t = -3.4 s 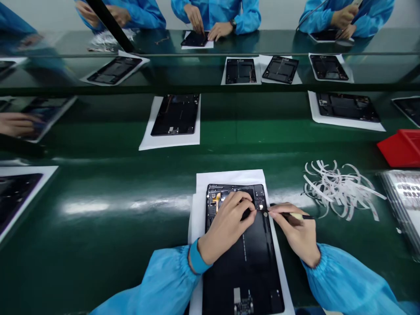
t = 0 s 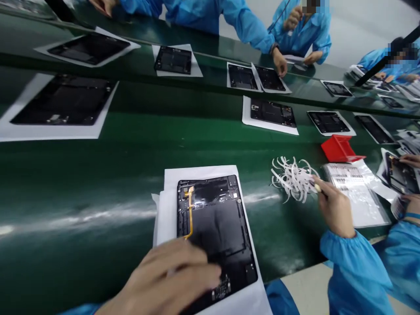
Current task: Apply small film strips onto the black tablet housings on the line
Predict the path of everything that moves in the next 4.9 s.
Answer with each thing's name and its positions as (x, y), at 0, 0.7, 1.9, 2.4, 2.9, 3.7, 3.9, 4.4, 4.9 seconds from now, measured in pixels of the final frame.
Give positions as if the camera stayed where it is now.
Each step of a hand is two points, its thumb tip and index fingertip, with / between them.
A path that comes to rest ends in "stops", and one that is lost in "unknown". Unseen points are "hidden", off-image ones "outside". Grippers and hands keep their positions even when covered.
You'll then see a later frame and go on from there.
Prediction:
black tweezers with cream tape: (317, 186) (232, 205) (225, 201) (225, 200) (223, 202) (220, 199) (241, 194) (252, 227) (252, 230)
black tablet housing on white sheet: (213, 236) (213, 236) (213, 236) (213, 236) (213, 236) (213, 236) (213, 236) (213, 235) (199, 255)
right hand: (322, 190)/(314, 177) (215, 214)/(214, 197) (219, 201)/(215, 205) (219, 201)/(216, 204) (226, 200)/(215, 204) (229, 199)/(213, 192) (238, 193)/(231, 191) (243, 229)/(251, 236) (238, 236)/(237, 223)

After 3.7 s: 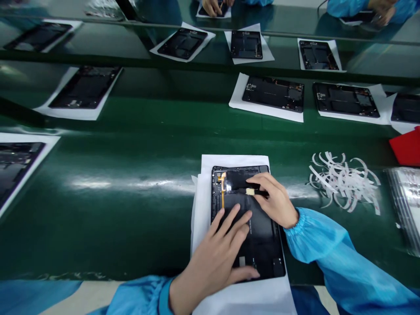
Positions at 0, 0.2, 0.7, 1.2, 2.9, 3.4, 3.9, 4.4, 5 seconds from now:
black tweezers with cream tape: (251, 192) (275, 190) (282, 226) (283, 230) (274, 137) (289, 160) (308, 190) (285, 183) (283, 184)
black tablet housing on white sheet: (245, 221) (245, 221) (244, 225) (231, 243) (113, 75) stops
black tablet housing on white sheet: (274, 93) (274, 93) (274, 93) (274, 93) (243, 86) (224, 172) (233, 217) stops
left hand: (259, 276)/(248, 231) (246, 220)/(243, 209) (203, 231)/(202, 229) (184, 227)/(190, 227) (218, 84)/(218, 86) (233, 223)/(235, 205) (238, 248)/(242, 243) (249, 180)/(252, 182) (244, 184)/(246, 186)
right hand: (259, 192)/(245, 183) (271, 189)/(264, 185) (272, 225)/(281, 234) (268, 232)/(265, 218) (262, 135)/(263, 140) (260, 166)/(263, 158) (292, 191)/(286, 189) (264, 182)/(265, 182) (265, 183)/(264, 184)

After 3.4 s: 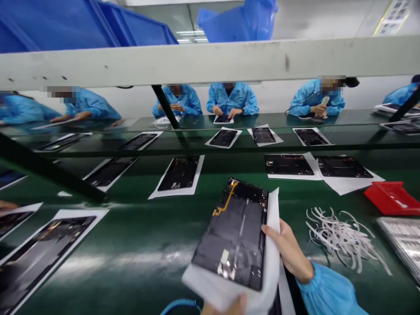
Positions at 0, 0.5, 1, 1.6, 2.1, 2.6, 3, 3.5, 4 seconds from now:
black tweezers with cream tape: (283, 217) (303, 244) (285, 239) (284, 240) (278, 240) (284, 238) (286, 227) (243, 243) outside
black tablet housing on white sheet: (235, 232) (244, 283) stops
left hand: (246, 286)/(245, 266) (252, 312)/(255, 311) (256, 239)/(258, 241) (252, 244)/(254, 246) (251, 243)/(253, 245) (252, 244)/(253, 245) (248, 242)/(251, 233) (247, 306)/(251, 314) outside
right hand: (262, 224)/(264, 217) (291, 245)/(288, 245) (268, 240)/(269, 239) (269, 240)/(268, 242) (263, 241)/(263, 242) (267, 240)/(268, 242) (276, 225)/(270, 234) (245, 249)/(244, 249) outside/(247, 302)

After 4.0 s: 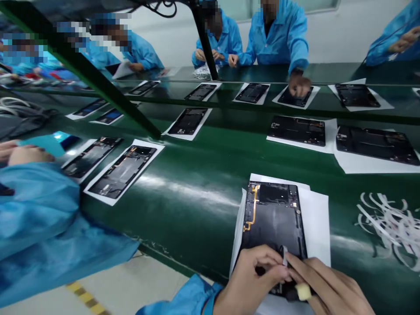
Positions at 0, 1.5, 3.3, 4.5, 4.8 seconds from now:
black tweezers with cream tape: (300, 292) (302, 307) (381, 250) (284, 209) (283, 209)
left hand: (292, 269)/(290, 271) (286, 277)/(294, 283) (286, 223)/(286, 221) (276, 294)/(280, 275) (275, 295)/(279, 275)
right hand: (311, 281)/(286, 254) (317, 290)/(287, 267) (341, 239)/(332, 219) (279, 208)/(276, 208) (280, 208)/(275, 208)

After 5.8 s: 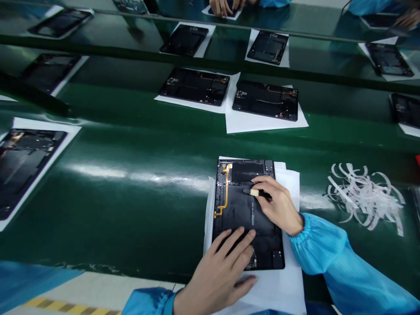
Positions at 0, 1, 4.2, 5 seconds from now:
black tweezers with cream tape: (257, 192) (292, 186) (274, 150) (275, 203)
left hand: (259, 278)/(252, 251) (258, 224)/(250, 204) (179, 243)/(188, 227) (256, 238)/(258, 219)
right hand: (260, 193)/(249, 192) (281, 188)/(283, 190) (255, 151)/(259, 155) (266, 196)/(259, 201)

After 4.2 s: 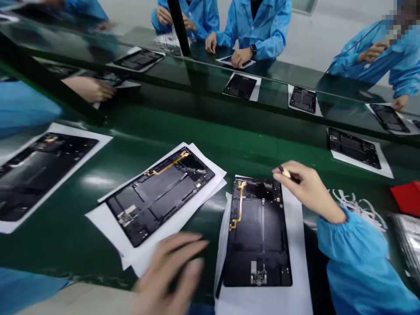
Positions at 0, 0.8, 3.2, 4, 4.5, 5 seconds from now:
black tweezers with cream tape: (288, 174) (286, 218) (321, 198) hidden hidden (388, 128)
black tablet housing on white sheet: (258, 230) (258, 230) (254, 193) (251, 134) (246, 134) (252, 122)
black tablet housing on white sheet: (354, 147) (354, 147) (354, 147) (312, 137) (311, 138) (347, 109)
left hand: (205, 251)/(211, 236) (266, 253)/(268, 234) (222, 183)/(220, 182) (238, 135)/(235, 133) (228, 133)/(224, 131) (241, 121)/(238, 116)
right hand: (273, 173)/(275, 177) (277, 212)/(272, 216) (315, 187)/(304, 190) (327, 137)/(331, 137) (336, 146)/(340, 146) (388, 118)/(410, 94)

